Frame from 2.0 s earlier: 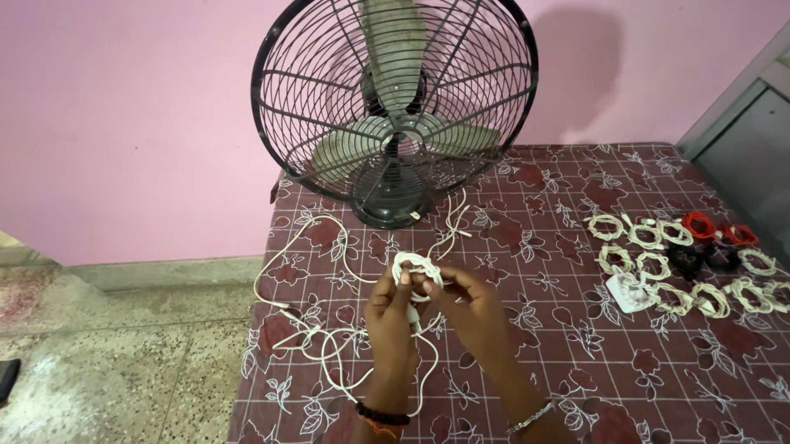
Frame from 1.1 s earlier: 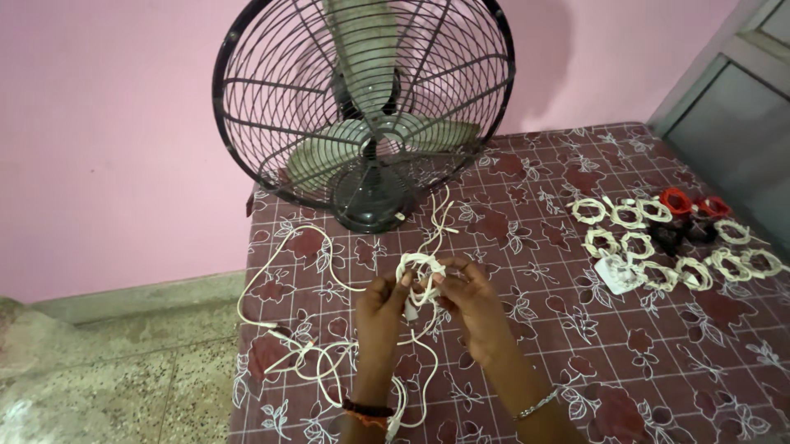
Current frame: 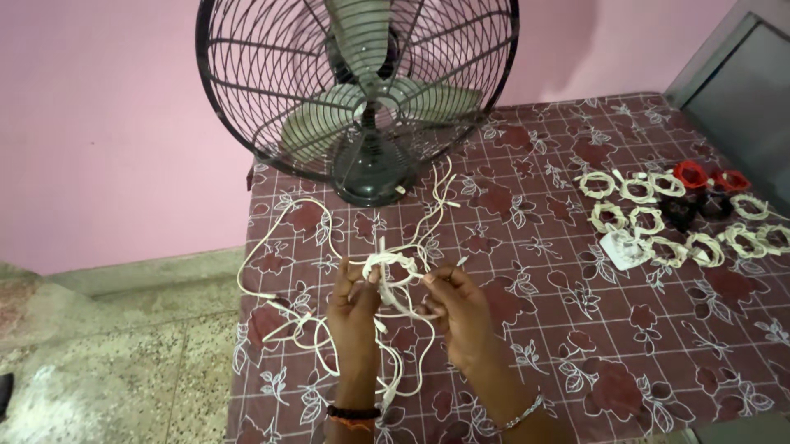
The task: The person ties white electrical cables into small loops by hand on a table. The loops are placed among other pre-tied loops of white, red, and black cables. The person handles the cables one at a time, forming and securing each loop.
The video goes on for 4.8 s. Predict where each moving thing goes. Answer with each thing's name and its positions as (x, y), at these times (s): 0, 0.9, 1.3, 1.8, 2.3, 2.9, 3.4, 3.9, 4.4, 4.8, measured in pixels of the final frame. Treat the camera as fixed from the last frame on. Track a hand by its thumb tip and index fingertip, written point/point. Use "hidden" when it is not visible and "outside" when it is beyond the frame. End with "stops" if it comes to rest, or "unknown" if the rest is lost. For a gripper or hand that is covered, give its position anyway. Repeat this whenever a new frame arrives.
white coiled USB cable: (390, 280) (406, 298) (415, 290) (416, 278) (419, 288) (431, 282) (416, 259) (384, 267) (362, 270) (369, 268)
left hand: (372, 281)/(354, 255) (380, 305)/(385, 296) (397, 300)/(401, 282) (411, 293)/(416, 272) (405, 300)/(401, 288) (418, 285)/(426, 282) (407, 273)/(409, 267) (371, 281)/(379, 280) (346, 278)/(354, 276) (356, 279)/(361, 275)
right hand: (429, 279)/(426, 280) (452, 303)/(443, 294) (449, 291)/(442, 280) (449, 275)/(440, 269) (433, 296)/(433, 283) (442, 280)/(439, 263) (441, 262)/(438, 251) (415, 274)/(412, 279) (395, 279)/(394, 283) (391, 272)/(389, 274)

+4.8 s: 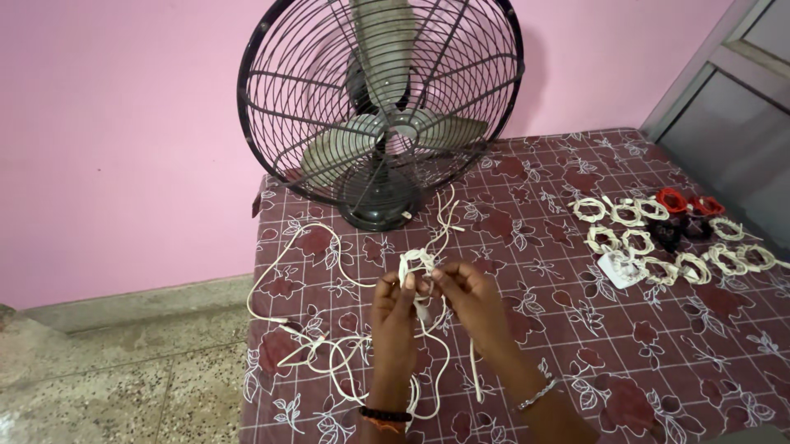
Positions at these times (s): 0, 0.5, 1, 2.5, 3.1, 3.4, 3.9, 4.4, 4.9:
white coiled USB cable: (417, 270) (416, 275) (427, 279) (414, 280) (414, 288) (412, 284) (408, 280) (423, 280) (430, 277)
left hand: (407, 281)/(411, 277) (398, 282)/(409, 274) (415, 284)/(422, 274) (408, 296)/(403, 293) (402, 296)/(402, 294) (399, 296)/(401, 290) (396, 296)/(400, 291) (418, 294)/(431, 290) (426, 299)/(437, 293)
right hand: (438, 275)/(434, 277) (457, 278)/(450, 274) (459, 278)/(451, 271) (434, 296)/(439, 296) (442, 304)/(443, 300) (440, 298)/(433, 297) (441, 300)/(437, 294) (457, 296)/(451, 290) (474, 279)/(465, 270)

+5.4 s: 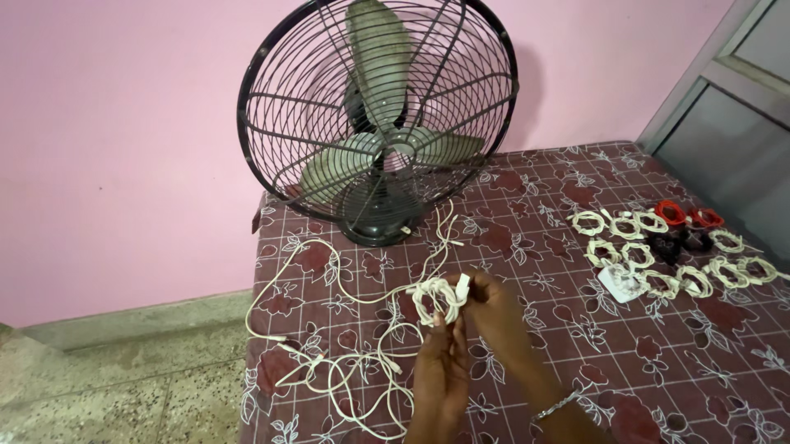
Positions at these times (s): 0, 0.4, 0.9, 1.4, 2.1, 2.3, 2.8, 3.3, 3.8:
white coiled USB cable: (437, 301) (438, 305) (437, 307) (432, 304) (439, 306) (435, 306) (415, 309) (394, 317) (391, 327)
left hand: (438, 326)/(449, 318) (435, 326)/(445, 322) (432, 326)/(442, 323) (430, 324)/(434, 321) (436, 323)/(438, 313) (429, 318)/(431, 307) (420, 325)/(419, 312) (393, 326)/(398, 314) (380, 327)/(385, 314)
right hand: (457, 296)/(449, 283) (457, 311)/(448, 298) (452, 315)/(443, 294) (453, 323)/(448, 312) (442, 313)/(442, 287) (437, 313)/(441, 276) (422, 323)/(429, 314) (420, 356)/(430, 351) (430, 341)/(434, 333)

